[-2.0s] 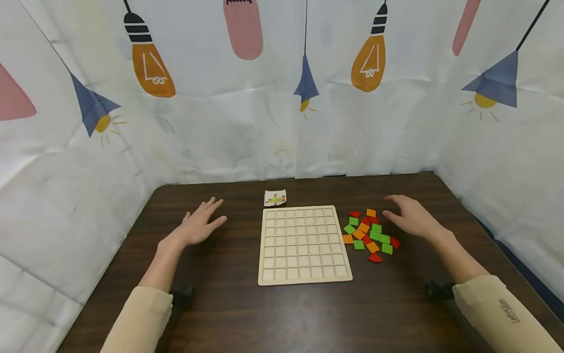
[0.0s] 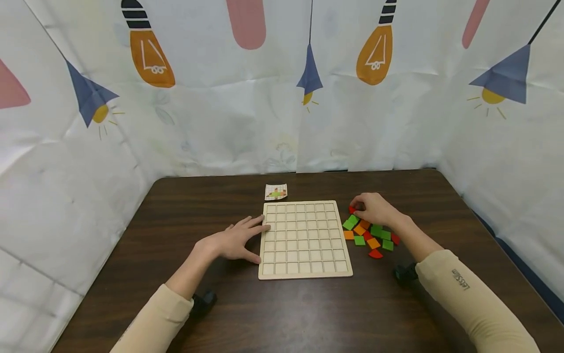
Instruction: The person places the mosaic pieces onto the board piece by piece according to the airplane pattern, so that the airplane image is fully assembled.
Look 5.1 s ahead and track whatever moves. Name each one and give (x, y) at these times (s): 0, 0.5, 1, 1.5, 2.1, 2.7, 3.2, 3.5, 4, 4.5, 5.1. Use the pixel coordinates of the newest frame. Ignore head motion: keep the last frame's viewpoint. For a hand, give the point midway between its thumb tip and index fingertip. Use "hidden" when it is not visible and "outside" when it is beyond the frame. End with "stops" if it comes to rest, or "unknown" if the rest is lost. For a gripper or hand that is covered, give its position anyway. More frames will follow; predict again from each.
red quarter-circle tile: (352, 209) (352, 209) (348, 210) (339, 215) (332, 222) stops
right hand: (345, 212) (345, 212) (340, 214) (331, 220) (324, 226) (324, 227) (324, 226) (326, 224) (348, 212) (362, 208) (369, 208)

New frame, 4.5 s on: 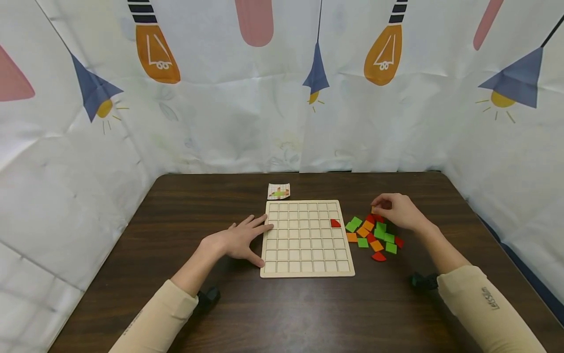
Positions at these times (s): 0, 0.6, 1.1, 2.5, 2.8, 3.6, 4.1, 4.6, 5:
orange square tile: (376, 210) (376, 210) (377, 209) (375, 206) (369, 208) (350, 219) (341, 229) stops
right hand: (366, 210) (373, 210) (372, 209) (370, 209) (364, 210) (346, 223) (335, 233) stops

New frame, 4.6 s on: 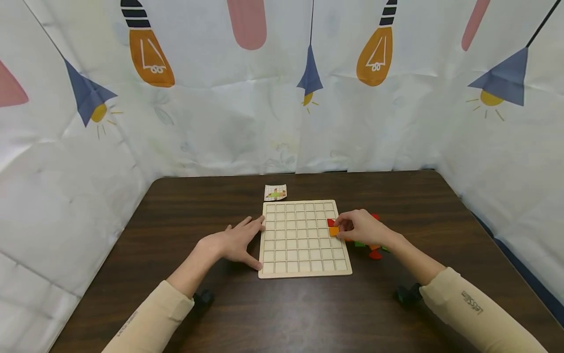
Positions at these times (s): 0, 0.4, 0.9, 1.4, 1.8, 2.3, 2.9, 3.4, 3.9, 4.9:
right hand: (329, 235) (331, 233) (344, 227) (357, 220) (368, 216) (371, 216) (372, 215) (373, 215) (369, 217) (364, 215)

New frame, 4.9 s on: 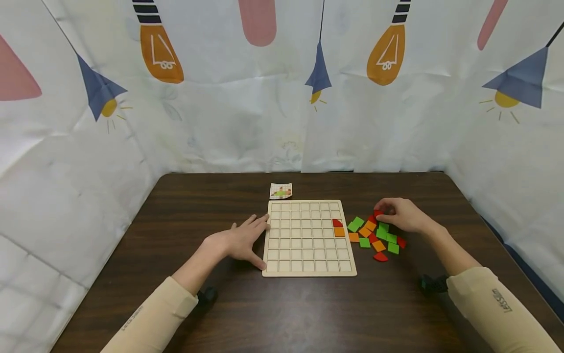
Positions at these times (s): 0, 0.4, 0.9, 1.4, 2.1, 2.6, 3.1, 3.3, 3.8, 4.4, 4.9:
red quarter-circle tile: (377, 213) (370, 214) (359, 218) (349, 226) (342, 239) stops
right hand: (370, 216) (362, 218) (352, 223) (340, 230) (333, 244) (333, 245) (335, 243) (338, 239) (346, 231) (357, 227) (364, 227)

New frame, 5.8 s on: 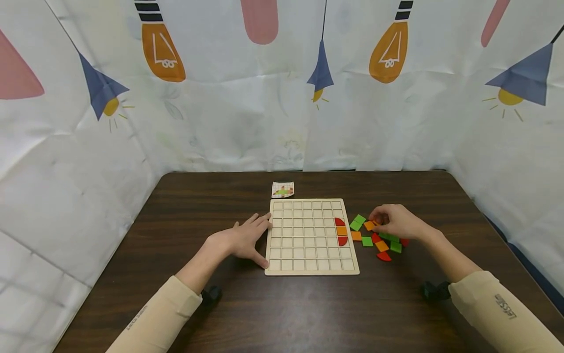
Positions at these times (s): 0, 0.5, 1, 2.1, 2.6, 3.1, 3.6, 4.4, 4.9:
orange square tile: (370, 226) (369, 226) (365, 221) (340, 227) (335, 229) (332, 230) stops
right hand: (365, 228) (364, 229) (358, 225) (335, 230) (329, 233) (325, 234) (325, 234) (353, 223) (351, 238)

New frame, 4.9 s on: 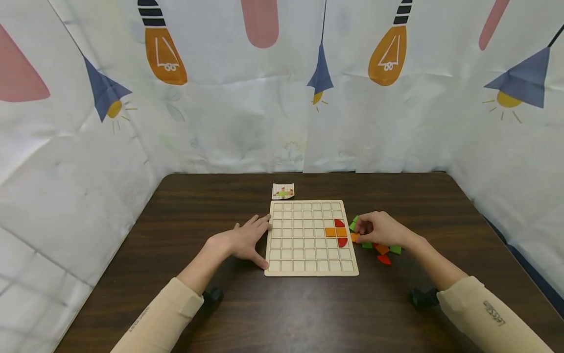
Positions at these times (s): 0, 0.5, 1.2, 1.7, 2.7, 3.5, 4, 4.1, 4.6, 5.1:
orange square tile: (354, 237) (356, 237) (357, 232) (351, 230) (335, 240) stops
right hand: (350, 239) (349, 241) (350, 237) (345, 235) (327, 243) (324, 245) (335, 238) (338, 236) (351, 229) (354, 224)

